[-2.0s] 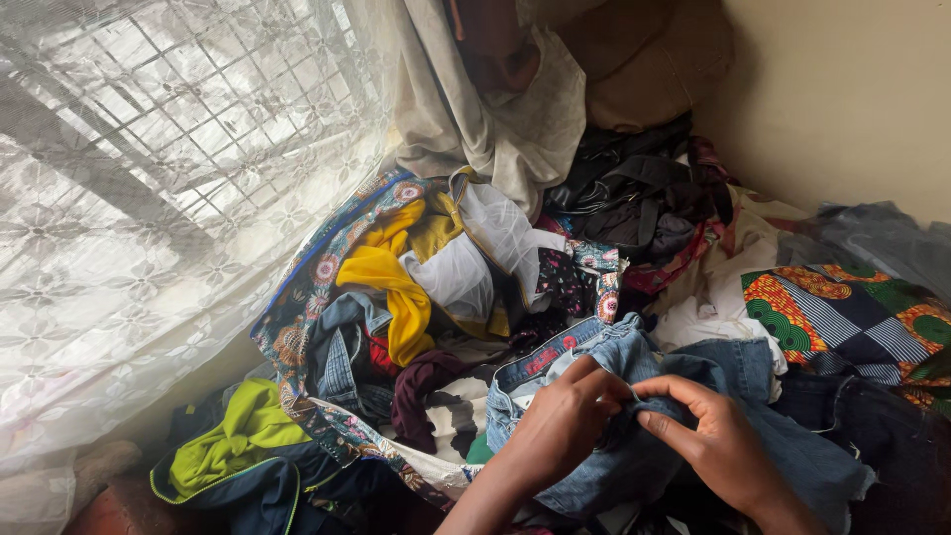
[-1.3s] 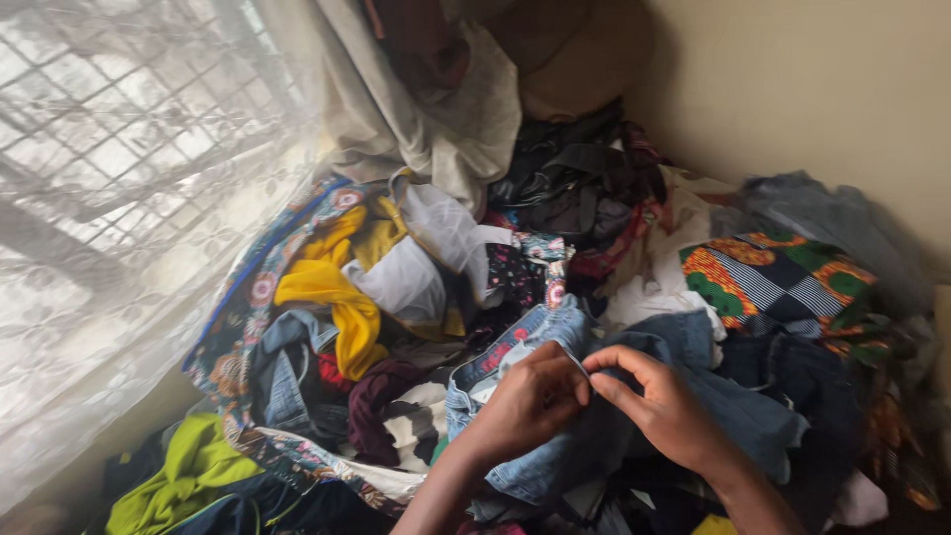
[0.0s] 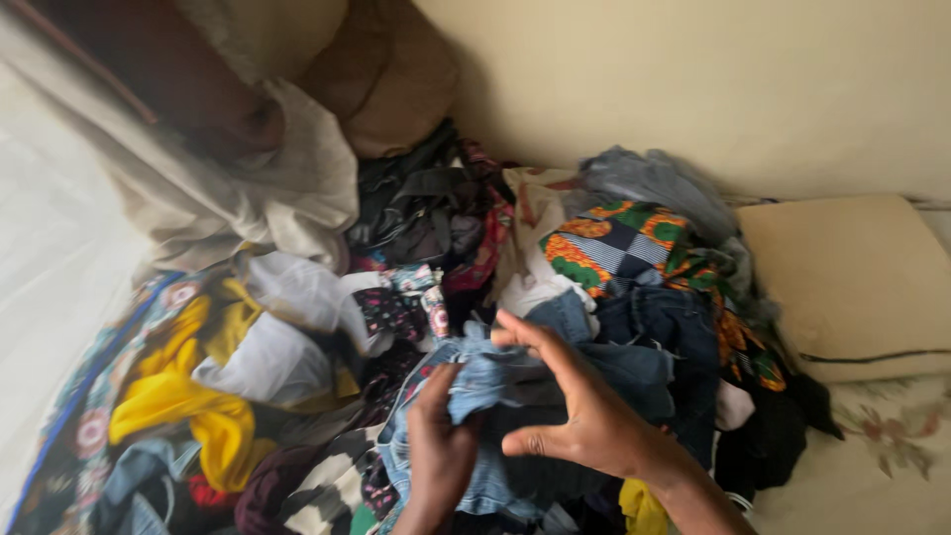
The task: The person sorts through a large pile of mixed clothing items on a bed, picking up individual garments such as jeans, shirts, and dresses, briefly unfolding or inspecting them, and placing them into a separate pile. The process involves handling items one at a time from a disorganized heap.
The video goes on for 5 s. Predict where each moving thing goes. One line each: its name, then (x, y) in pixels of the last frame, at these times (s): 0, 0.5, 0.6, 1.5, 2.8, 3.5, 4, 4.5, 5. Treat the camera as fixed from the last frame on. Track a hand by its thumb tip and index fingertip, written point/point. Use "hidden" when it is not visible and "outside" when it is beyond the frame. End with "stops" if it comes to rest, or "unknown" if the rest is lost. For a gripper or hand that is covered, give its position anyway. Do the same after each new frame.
light blue denim jeans: (505, 409) (499, 382) (518, 380) (787, 277) (687, 312) stops
black garment with pink and blue speckles: (389, 334) (389, 334) (389, 334) (389, 334) (388, 393) (299, 370) (466, 365) (531, 347) (434, 354)
left hand: (485, 411)/(466, 363) (478, 357)/(477, 325) (492, 377)/(507, 340) (572, 406)/(578, 381) (371, 461)/(345, 450) (165, 405)/(203, 381) (368, 445)/(355, 410) (416, 425)/(397, 370) (331, 365)/(326, 341)
right hand: (509, 453)/(512, 332) (556, 444)/(569, 352) (574, 429)/(589, 347) (780, 311)/(802, 272) (427, 418)/(415, 396) (388, 431)/(382, 394) (407, 403)/(400, 378) (485, 369)/(476, 351) (569, 342)/(556, 329)

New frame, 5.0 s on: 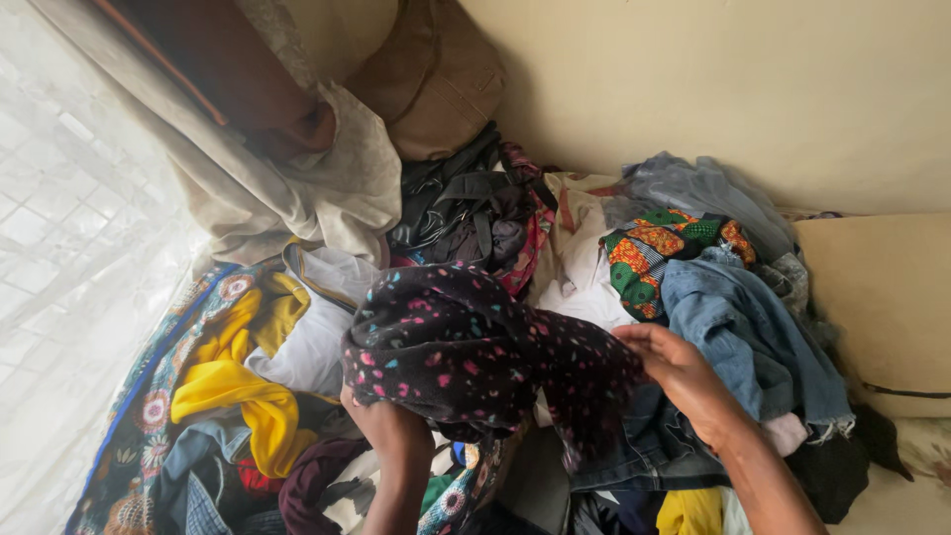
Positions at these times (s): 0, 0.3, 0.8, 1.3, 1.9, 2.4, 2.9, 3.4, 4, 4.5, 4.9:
black garment with pink and blue speckles: (475, 354) (485, 353) (621, 355) (647, 218) (568, 263) stops
green garment: (438, 490) (438, 490) (438, 490) (438, 490) (438, 490) (438, 490) (438, 490) (419, 493) (339, 394) (481, 382) (489, 278)
left hand: (391, 358)/(387, 334) (457, 382)/(468, 356) (601, 382)/(577, 326) (579, 397)/(576, 376) (495, 439)/(477, 410) (507, 485)/(476, 443) (430, 507)/(417, 510) (390, 473)/(378, 475) (251, 357)/(263, 359) (383, 359)/(384, 328) (410, 405)/(392, 379)
right hand: (625, 349)/(610, 335) (582, 420)/(578, 373) (668, 363)/(643, 357) (672, 224)/(675, 218) (641, 334)/(637, 323) (443, 410)/(445, 385) (442, 402)/(458, 372) (432, 395)/(435, 370) (442, 385)/(434, 372) (448, 395)/(443, 376) (534, 277)/(516, 269)

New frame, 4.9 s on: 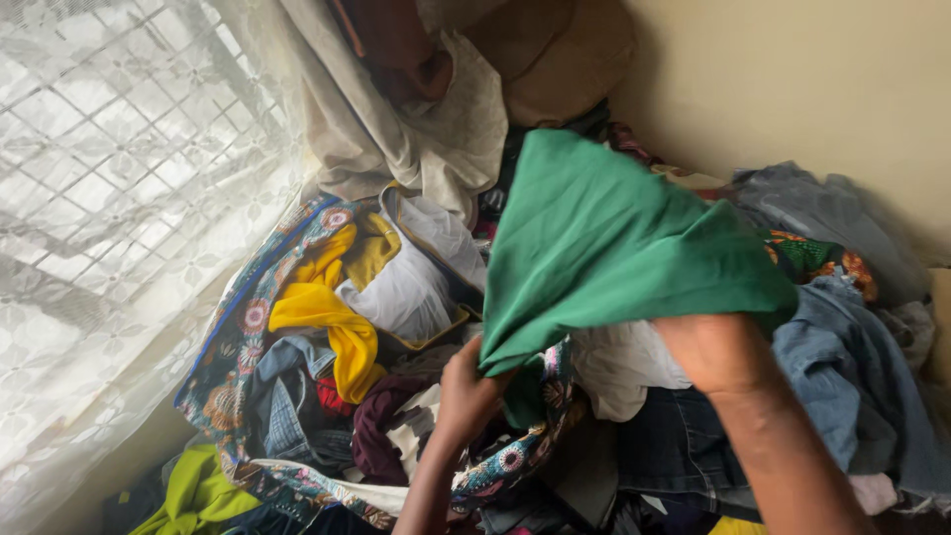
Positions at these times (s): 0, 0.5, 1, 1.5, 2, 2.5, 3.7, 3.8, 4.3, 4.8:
green garment: (617, 253) (723, 294) (684, 381) (605, 408) (665, 438) (678, 418) (619, 307) (666, 333) (732, 429) (823, 350)
left hand: (518, 359)/(501, 331) (497, 358)/(502, 340) (741, 481)/(648, 306) (583, 371)/(600, 369) (645, 419)/(644, 396) (596, 370)/(607, 363) (592, 236)/(582, 218) (638, 278)/(628, 265) (725, 443)/(733, 397) (668, 417)/(672, 403)
right hand: (696, 258)/(675, 245) (910, 283)/(877, 253) (664, 372)/(661, 331) (708, 353)/(712, 313) (728, 364)/(711, 357) (811, 353)/(791, 342) (771, 395)/(734, 413) (804, 392)/(745, 391) (783, 399)/(769, 395) (808, 366)/(823, 359)

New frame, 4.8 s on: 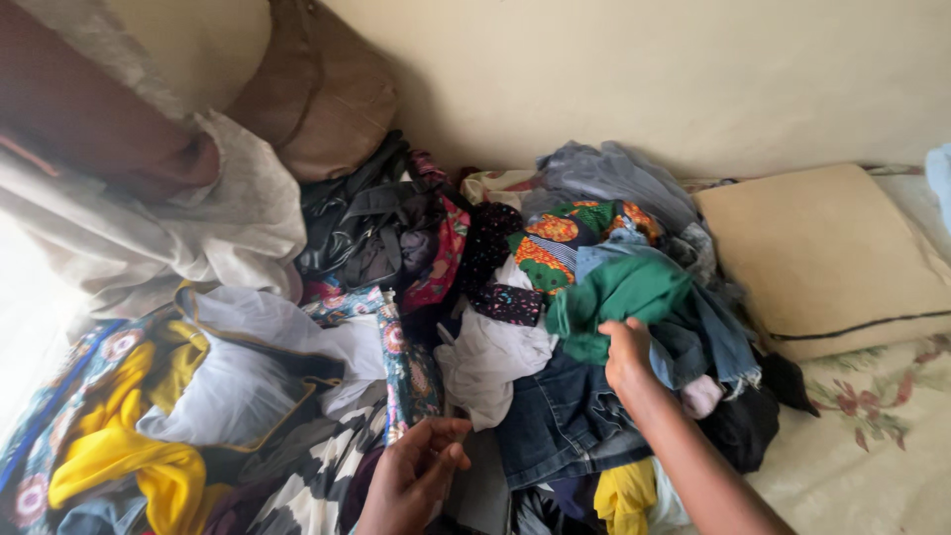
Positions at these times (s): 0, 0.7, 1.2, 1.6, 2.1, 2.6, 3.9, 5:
black and white patterned garment: (327, 476) (327, 476) (327, 476) (327, 476) outside outside outside (309, 455)
left hand: (458, 449)/(464, 430) outside/(354, 513) outside/(352, 523) (302, 529)/(291, 513) (251, 532)/(255, 527) (166, 461)/(179, 448) (197, 497)/(224, 471) (252, 472)/(199, 431)
right hand: (602, 324)/(614, 312) (430, 421)/(426, 399) (370, 458)/(370, 426) (363, 436)/(360, 409) (356, 432)/(357, 398) (341, 452)/(344, 413) (289, 467)/(303, 400) (420, 346)/(395, 317)

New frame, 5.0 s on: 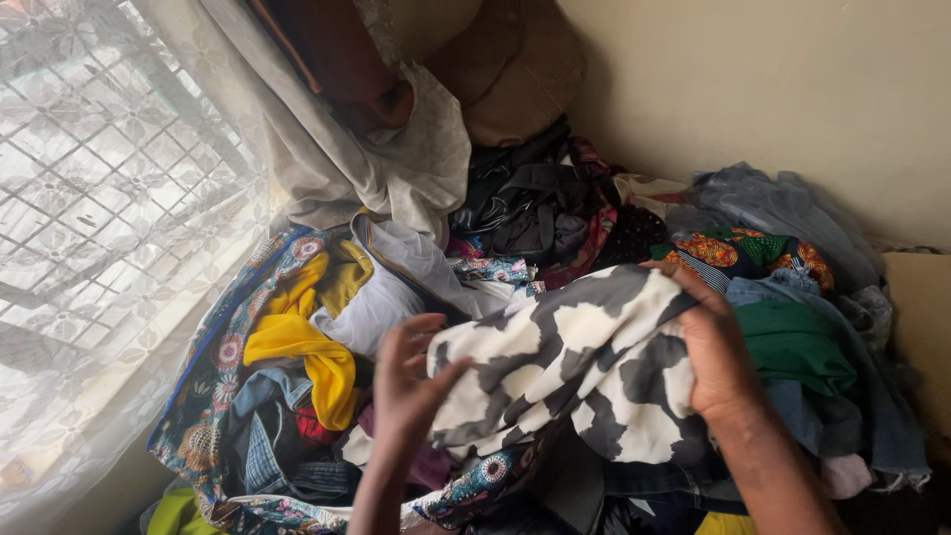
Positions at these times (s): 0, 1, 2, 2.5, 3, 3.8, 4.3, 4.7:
black and white patterned garment: (572, 364) (533, 320) (698, 312) (660, 371) (816, 410) (845, 360) stops
left hand: (475, 368)/(439, 319) (510, 310)/(500, 277) (582, 389)/(575, 342) (650, 324)/(668, 320) (684, 374)/(684, 353) (602, 389)/(604, 374) (399, 365)/(405, 354) (354, 397)/(359, 389)
right hand: (661, 305)/(640, 272) (639, 397)/(648, 295) (794, 340)/(786, 304) (784, 389)/(751, 369) (918, 387)/(922, 373) (741, 375)/(750, 343) (675, 353)/(679, 318) (602, 354)/(598, 318)

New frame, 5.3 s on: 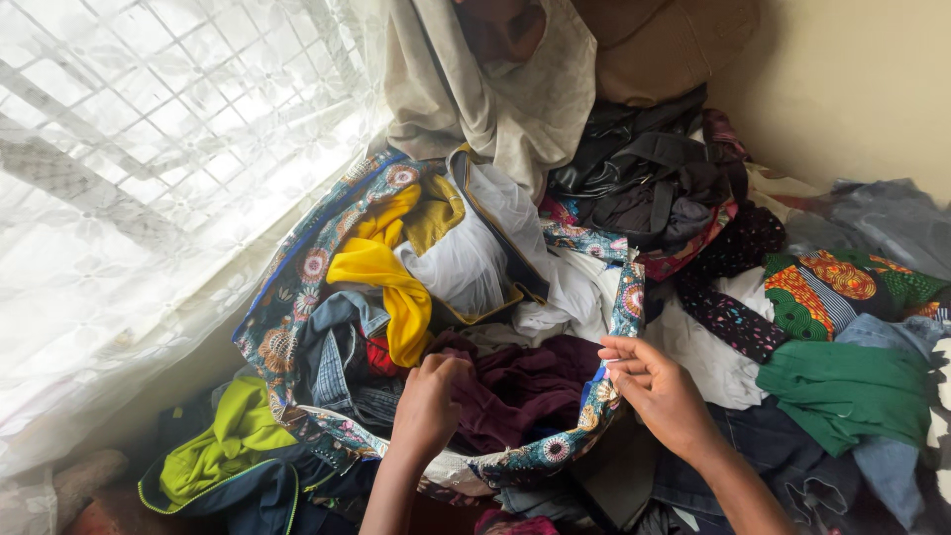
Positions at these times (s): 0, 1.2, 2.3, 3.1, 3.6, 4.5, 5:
maroon garment: (520, 389) (510, 307) (751, 330) (787, 433) (673, 410) (611, 369) (663, 384)
left hand: (453, 405)/(463, 367) (494, 301)/(486, 275) (622, 349)/(613, 335) (795, 413)/(753, 371) (705, 389)/(718, 396) (539, 344)/(571, 333) (742, 476)/(736, 432)
right hand: (613, 372)/(605, 342) (623, 395)/(607, 374) (898, 371)/(862, 350) (895, 466)/(885, 435) outside/(738, 518) (950, 436)/(942, 386) (852, 506)/(828, 466)

